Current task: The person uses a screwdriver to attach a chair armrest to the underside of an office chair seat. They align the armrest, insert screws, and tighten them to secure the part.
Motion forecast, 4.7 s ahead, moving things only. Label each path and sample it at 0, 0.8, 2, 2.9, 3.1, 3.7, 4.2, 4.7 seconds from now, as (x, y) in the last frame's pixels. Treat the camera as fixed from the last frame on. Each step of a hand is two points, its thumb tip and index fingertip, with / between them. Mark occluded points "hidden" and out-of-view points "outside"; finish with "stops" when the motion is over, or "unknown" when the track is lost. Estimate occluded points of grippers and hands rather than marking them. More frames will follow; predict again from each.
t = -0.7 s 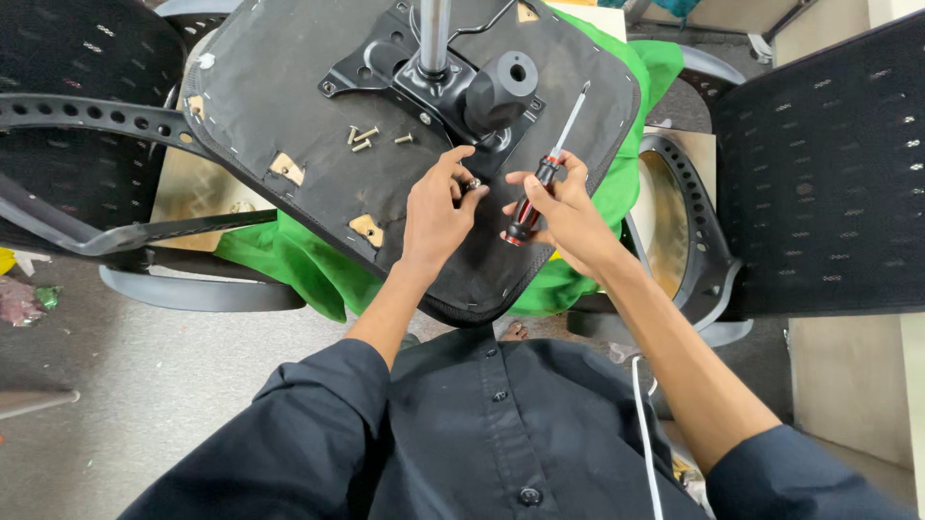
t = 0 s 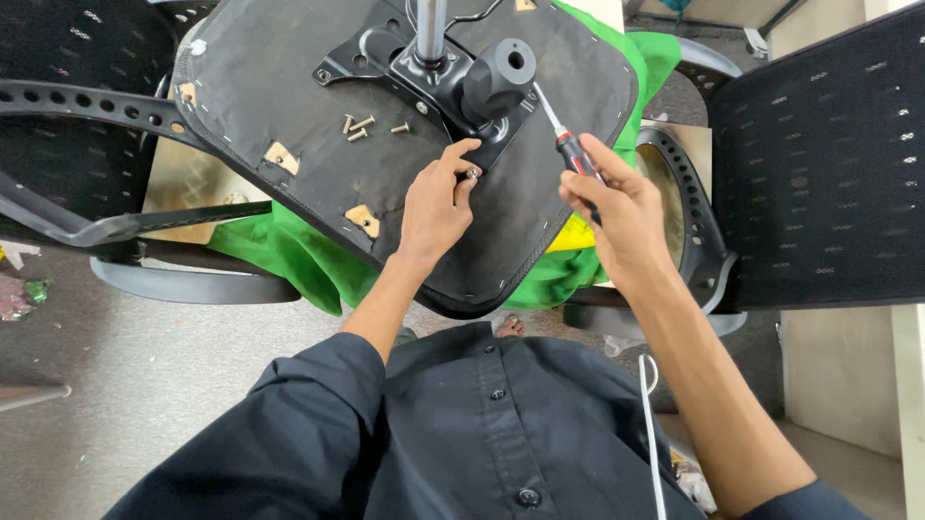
red and black screwdriver: (569, 147) (586, 114) (512, 97) (496, 105) (500, 110) (501, 106) (495, 107) (494, 112)
left hand: (470, 181)/(475, 141) (472, 181)/(472, 142) (475, 180)/(465, 139) (478, 182)/(466, 141) (484, 183)/(466, 141) (482, 173)/(472, 164) (481, 171)/(478, 164) (489, 160)/(470, 123)
right hand: (569, 180)/(580, 140) (580, 128)/(614, 87) (488, 106)/(517, 67) (468, 120)/(493, 76) (459, 123)/(507, 82) (474, 134)/(507, 94) (478, 137)/(475, 93) (462, 136)/(499, 104)

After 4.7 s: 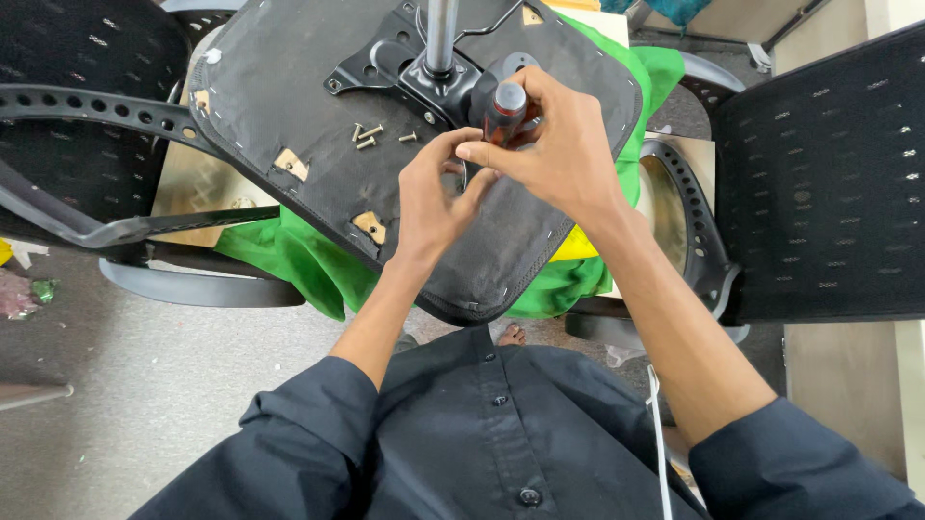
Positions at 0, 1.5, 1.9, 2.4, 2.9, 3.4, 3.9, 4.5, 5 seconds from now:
left hand: (493, 170)/(475, 134) (489, 156)/(477, 130) (491, 156)/(477, 137) (481, 159)/(470, 133) (504, 155)/(492, 120) (490, 156)/(479, 121) (497, 156)/(490, 123) (500, 149)/(486, 123) (496, 156)/(482, 128)
right hand: (467, 147)/(503, 117) (470, 153)/(477, 108) (477, 158)/(472, 108) (463, 161)/(486, 118) (497, 146)/(506, 95) (486, 148)/(485, 83) (486, 142)/(491, 87) (491, 139)/(493, 77) (486, 146)/(485, 88)

